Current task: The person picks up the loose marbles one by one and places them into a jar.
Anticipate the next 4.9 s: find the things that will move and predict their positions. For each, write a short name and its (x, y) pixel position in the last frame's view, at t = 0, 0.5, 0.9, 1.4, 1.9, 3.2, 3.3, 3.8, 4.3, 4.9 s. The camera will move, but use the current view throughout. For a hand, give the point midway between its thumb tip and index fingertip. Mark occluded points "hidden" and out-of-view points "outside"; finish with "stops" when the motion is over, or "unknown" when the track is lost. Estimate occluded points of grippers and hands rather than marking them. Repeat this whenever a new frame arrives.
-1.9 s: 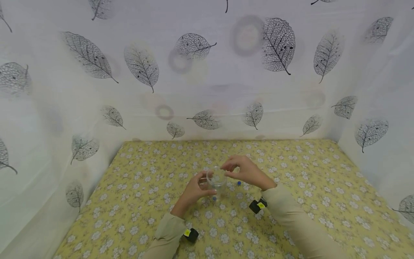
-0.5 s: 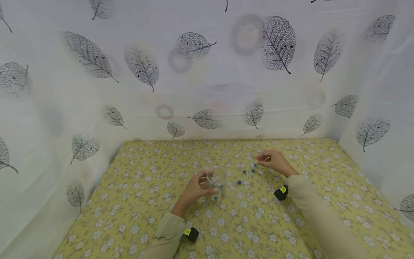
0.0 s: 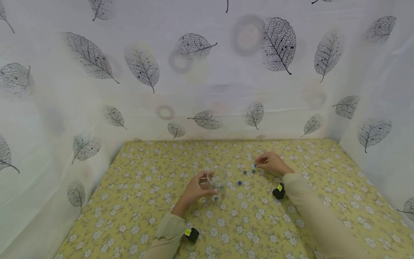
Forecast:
blue glass marble: (256, 165) (256, 165) (256, 166) (257, 166) (259, 165) (227, 170) (226, 170) hidden hidden hidden
right hand: (256, 165) (255, 167) (254, 168) (256, 168) (258, 168) (224, 171) (223, 172) (224, 171) (240, 165) (253, 167)

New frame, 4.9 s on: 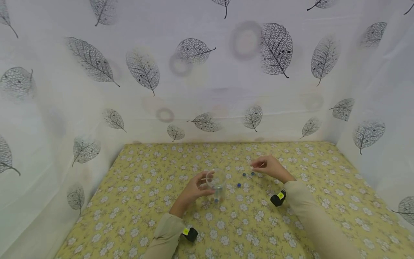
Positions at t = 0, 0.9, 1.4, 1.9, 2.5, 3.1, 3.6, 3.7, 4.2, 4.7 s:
blue-green glass marble: (253, 174) (252, 174) (252, 173) (252, 172) (245, 165) (228, 170) hidden hidden hidden hidden
right hand: (252, 168) (252, 175) (252, 175) (251, 172) (244, 167) (227, 170) (221, 173) (222, 172) (229, 167) (238, 166)

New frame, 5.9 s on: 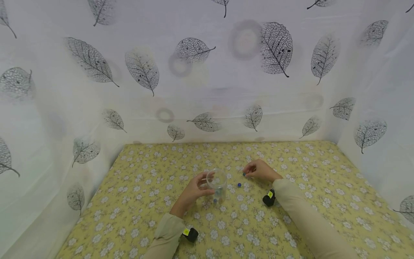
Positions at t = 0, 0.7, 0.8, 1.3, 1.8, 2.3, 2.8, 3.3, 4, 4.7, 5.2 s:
dark teal glass marble: (245, 174) (244, 174) (244, 173) (245, 172) (240, 166) (230, 169) (222, 173) hidden hidden hidden hidden
right hand: (244, 176) (244, 176) (244, 176) (245, 173) (240, 168) (229, 169) (221, 174) (223, 172) (235, 174) (237, 184) (237, 187)

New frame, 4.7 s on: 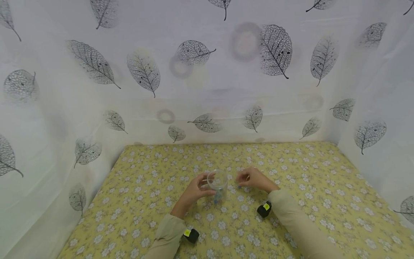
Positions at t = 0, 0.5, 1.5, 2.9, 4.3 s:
cobalt blue marble: (240, 186) (240, 186) (240, 186) (224, 172) hidden
right hand: (237, 185) (238, 187) (239, 189) (223, 174) (239, 169)

